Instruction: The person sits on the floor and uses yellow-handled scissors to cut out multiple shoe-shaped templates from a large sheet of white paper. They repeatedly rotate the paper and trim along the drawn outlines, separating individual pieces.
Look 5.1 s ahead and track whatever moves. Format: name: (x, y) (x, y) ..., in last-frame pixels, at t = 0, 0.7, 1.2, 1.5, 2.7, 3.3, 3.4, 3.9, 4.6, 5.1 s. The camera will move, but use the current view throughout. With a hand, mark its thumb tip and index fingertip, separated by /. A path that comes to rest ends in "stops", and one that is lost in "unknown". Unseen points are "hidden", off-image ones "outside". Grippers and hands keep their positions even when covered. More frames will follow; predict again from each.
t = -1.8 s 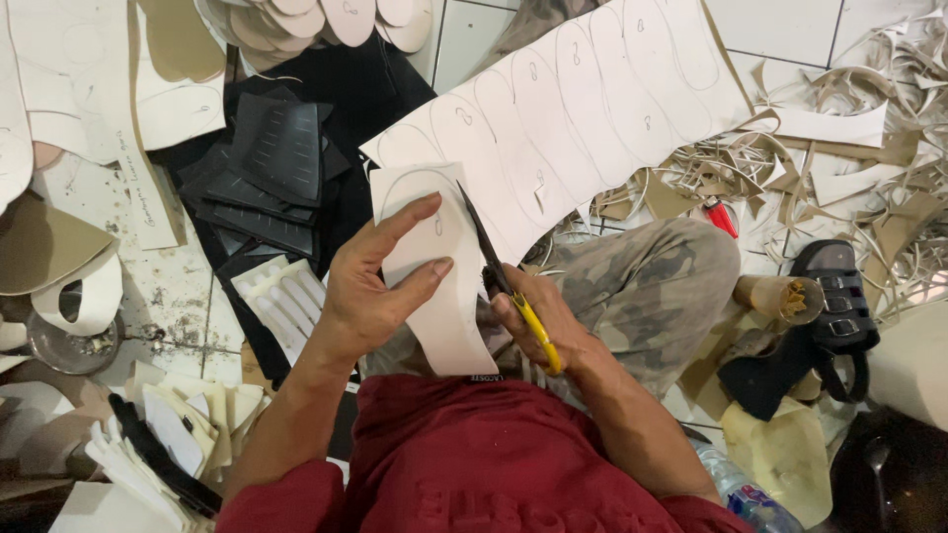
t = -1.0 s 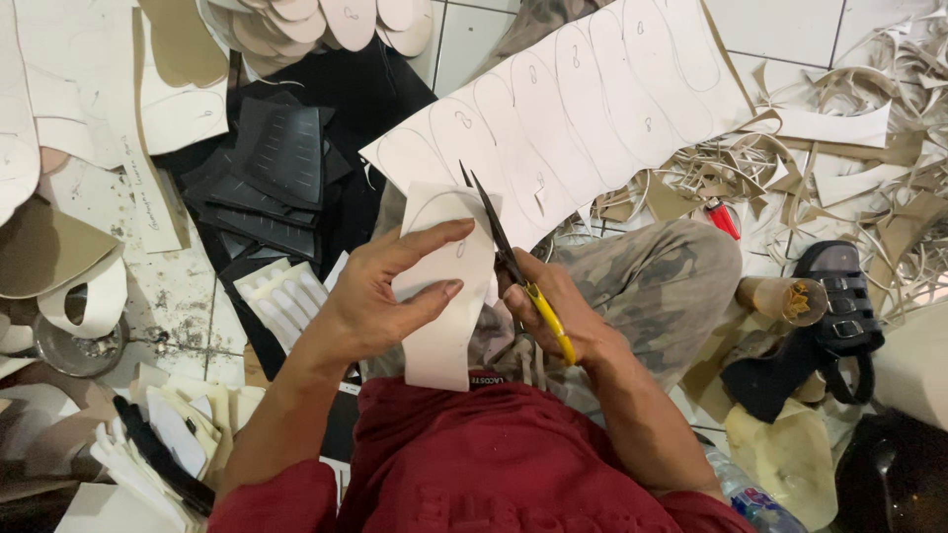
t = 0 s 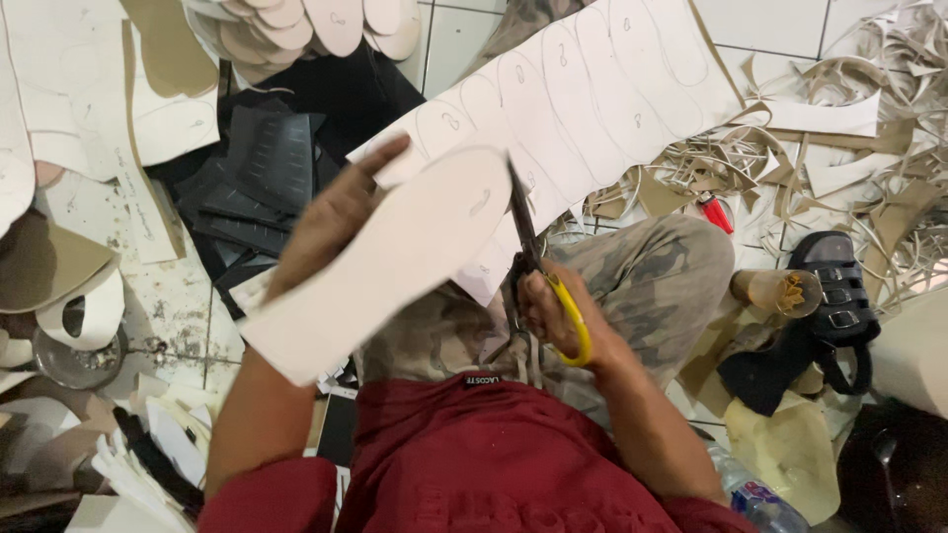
yellow-handled scissors: (536, 264) (526, 265) (527, 267) (533, 272) (531, 268) (536, 275) (535, 275) (536, 270) (545, 263) (521, 297)
white insole-shaped paper piece: (385, 259) (389, 216) (384, 209) (378, 206) (401, 148) (400, 134) (400, 134) (411, 142) (472, 202) (439, 213)
left hand: (354, 206)/(408, 153) (467, 223)/(473, 212) (468, 225)/(477, 224) (464, 229)/(469, 226) (470, 216)/(430, 163) (460, 216)/(431, 157) (458, 220)/(429, 160) (468, 234)/(442, 168) (486, 266)/(481, 208) (464, 232)/(428, 141)
right hand: (533, 274)/(524, 306) (513, 275)/(494, 272) (518, 276)/(507, 291) (524, 275)/(517, 296) (521, 277)/(503, 288) (527, 279)/(523, 295) (530, 279)/(525, 296) (526, 281)/(528, 285) (496, 269)/(496, 286) (503, 310)/(505, 300)

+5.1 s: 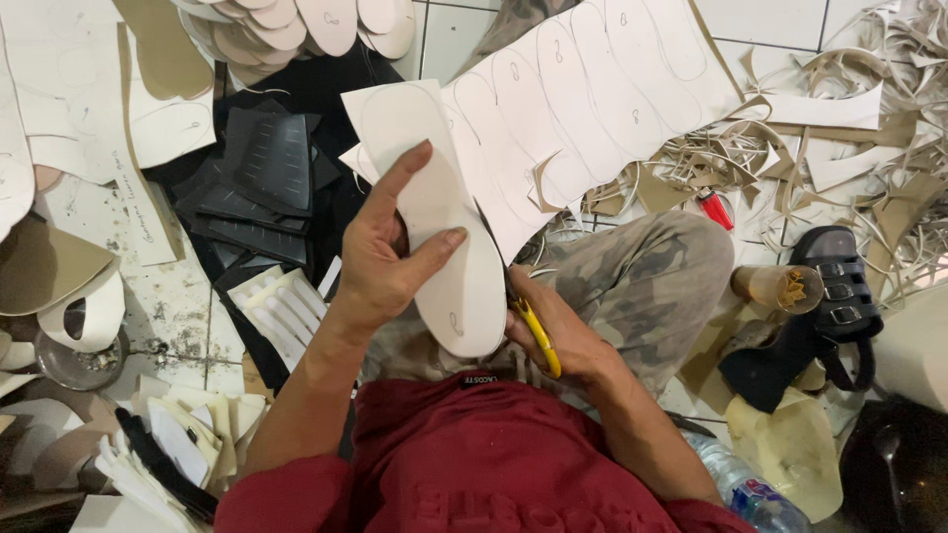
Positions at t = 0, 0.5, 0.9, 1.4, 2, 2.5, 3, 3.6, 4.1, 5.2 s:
yellow-handled scissors: (515, 298) (515, 295) (516, 299) (520, 297) (521, 292) (539, 329) (545, 311) (541, 319) (532, 273) (547, 276)
white insole-shaped paper piece: (430, 215) (404, 177) (407, 176) (409, 179) (429, 190) (472, 249) (485, 260) (481, 259) (485, 269) (459, 284)
left hand: (455, 233)/(417, 142) (453, 220)/(420, 159) (461, 225)/(418, 151) (459, 228)/(418, 148) (470, 235)/(434, 155) (465, 228)/(455, 174) (485, 242)/(470, 173) (477, 227)/(456, 159) (487, 256)/(478, 188) (466, 270)/(487, 213)
right hand: (498, 310)/(500, 301) (503, 311)/(491, 304) (507, 307)/(499, 312) (506, 307)/(517, 323) (506, 296)/(507, 307) (513, 329)/(495, 272) (500, 309)/(496, 292) (500, 312)/(496, 292) (526, 276)/(517, 281) (536, 283)/(548, 293)

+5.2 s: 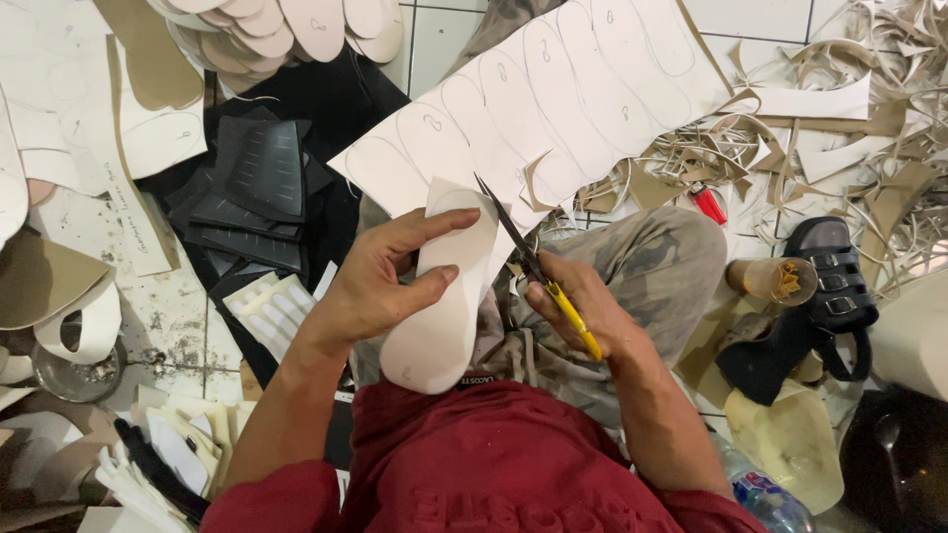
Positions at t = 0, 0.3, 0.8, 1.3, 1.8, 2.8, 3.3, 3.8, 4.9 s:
yellow-handled scissors: (539, 275) (549, 280) (605, 232) (525, 276) (527, 275) (515, 277) (523, 268) stops
white insole-shaped paper piece: (449, 286) (430, 293) (430, 279) (376, 226) (386, 237) (408, 168) (398, 164) (398, 159) (420, 130)
left hand: (456, 272)/(474, 214) (442, 282)/(471, 228) (432, 252)/(462, 182) (477, 211)/(436, 152) (489, 207)/(446, 152) (489, 200)/(465, 162) (495, 224)/(480, 188) (492, 220)/(482, 182) (474, 222)/(444, 161)
right hand: (528, 282)/(541, 292) (543, 289)/(554, 303) (552, 236)/(547, 259) (513, 299)/(488, 294) (510, 283)/(498, 286) (503, 285)/(487, 294) (517, 280)/(497, 279) (517, 279)/(510, 285) (513, 282)/(506, 284)

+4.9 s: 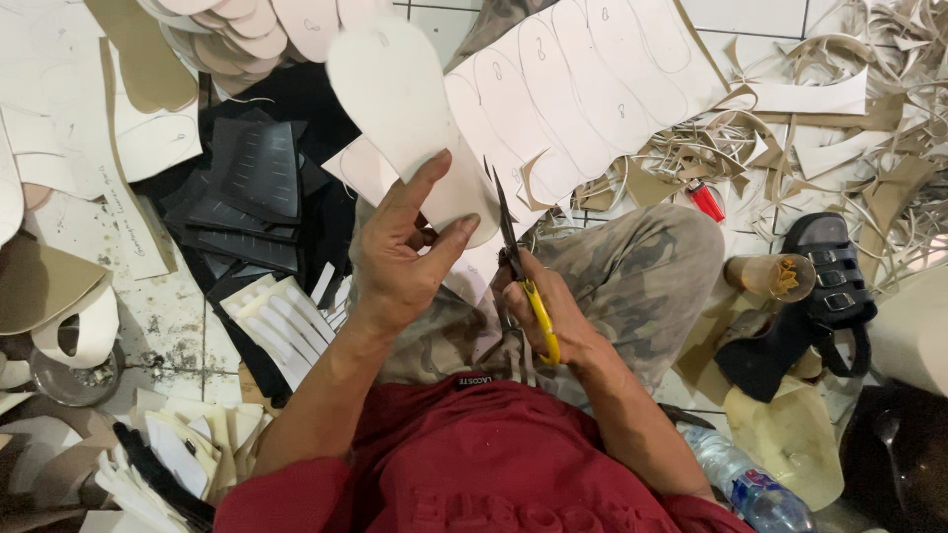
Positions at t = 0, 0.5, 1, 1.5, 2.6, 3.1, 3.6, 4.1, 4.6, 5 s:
yellow-handled scissors: (521, 272) (529, 283) (520, 283) (526, 282) (530, 294) (573, 231) (567, 233) (558, 233) (524, 325) (507, 306)
large white sheet with drawn outlines: (539, 108) (539, 108) (539, 108) (539, 108) (539, 108) (539, 108) (539, 108) (527, 118) (478, 76) (466, 96)
white insole-shaped paper piece: (413, 130) (424, 141) (416, 132) (432, 143) (442, 154) (382, 130) outside hidden hidden hidden
left hand: (469, 222)/(438, 161) (469, 226)/(443, 156) (460, 215)/(432, 144) (474, 230)/(451, 155) (463, 215)/(445, 160) (383, 182)/(299, 96) (200, 22)/(118, 2) (455, 263)/(440, 218) (374, 153)/(312, 67) (390, 181)/(340, 105)
right hand: (509, 282)/(502, 284) (520, 282)/(516, 297) (510, 296)/(512, 300) (516, 285)/(516, 300) (506, 283)/(502, 301) (572, 227)/(547, 250) (562, 229)/(541, 256) (538, 233)/(539, 251) (525, 346)/(509, 343) (504, 324)/(504, 343)

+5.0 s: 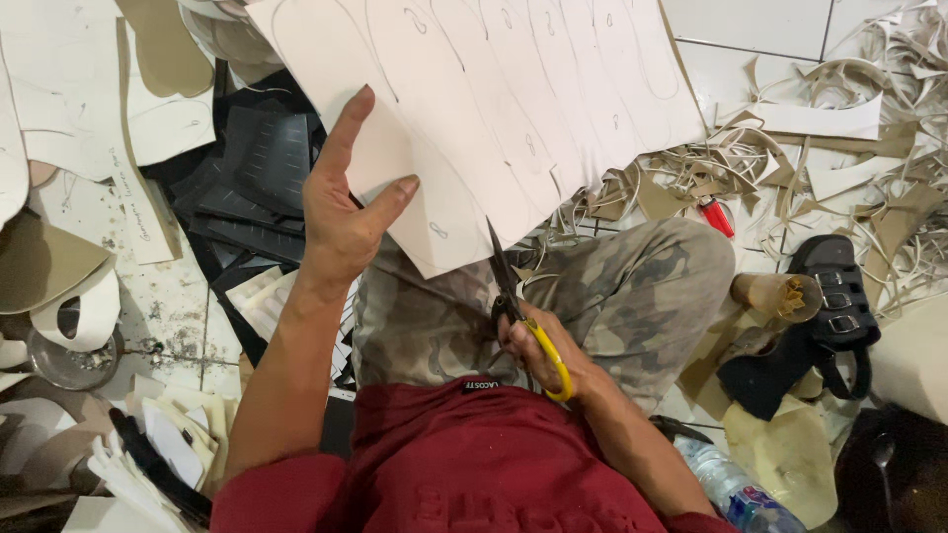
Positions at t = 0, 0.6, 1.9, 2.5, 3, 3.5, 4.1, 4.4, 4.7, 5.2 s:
yellow-handled scissors: (518, 311) (506, 309) (500, 302) (492, 309) (485, 297) (491, 300) (499, 305) (508, 319) (515, 355) (517, 371)
large white sheet with drawn outlines: (489, 96) (479, 138) (475, 151) (476, 156) (472, 158) (469, 156) (489, 155) (490, 157) (489, 159) (481, 152)
left hand: (412, 178)/(367, 99) (412, 231)/(364, 156) (400, 251)/(364, 177) (395, 250)/(375, 182) (400, 260)/(376, 180) (402, 261)/(377, 179) (396, 245)/(370, 169) (400, 256)/(372, 181) (405, 256)/(384, 185) (384, 243)/(354, 181)
right hand: (517, 328)/(513, 347) (500, 321)/(502, 345) (492, 311)/(514, 336) (493, 320)/(507, 351) (470, 309)/(487, 324) (480, 313)/(498, 328) (476, 304)/(450, 297) (481, 320)/(463, 316) (466, 336)/(464, 329) (481, 341)/(472, 326)

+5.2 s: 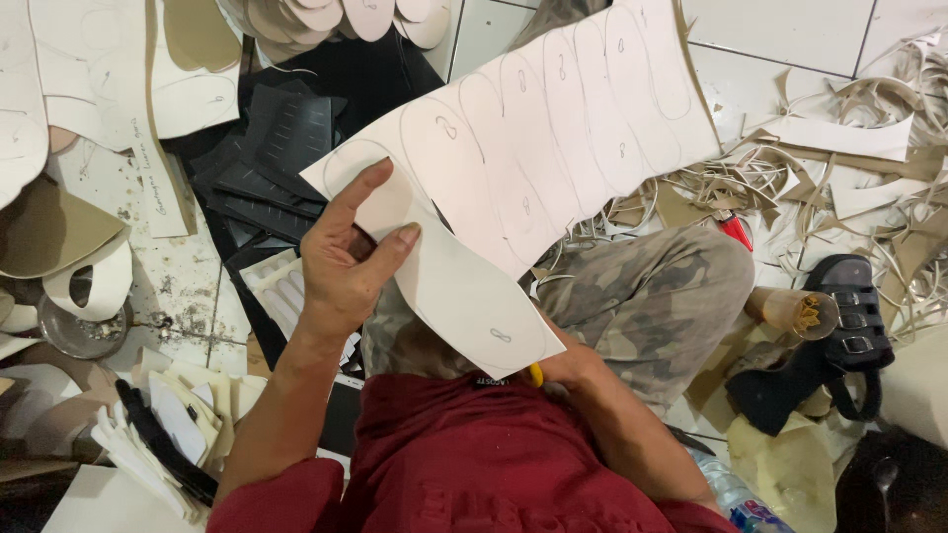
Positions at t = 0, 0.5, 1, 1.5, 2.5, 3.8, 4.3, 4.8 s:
yellow-handled scissors: (533, 370) (458, 233) (495, 289) (491, 262) (515, 297) (533, 300) (546, 299) (560, 308)
large white sheet with drawn outlines: (533, 145) (542, 143) (554, 139) (573, 148) stops
white insole-shaped paper piece: hidden hidden (447, 289) (444, 300) (483, 313) (468, 306) (452, 308) (437, 317)
left hand: (416, 232)/(390, 167) (432, 251)/(401, 173) (437, 267)/(417, 191) (448, 291)/(451, 235) (482, 285)/(477, 232) (485, 289)/(486, 237) (469, 291)/(485, 242) (460, 295)/(486, 248)
right hand: (499, 337)/(490, 321) (511, 343)/(495, 319) (492, 321)/(477, 292) (488, 262)/(486, 291) (497, 331)/(488, 314) (517, 308)/(515, 308) (531, 314)/(537, 316) (542, 314)/(555, 321)

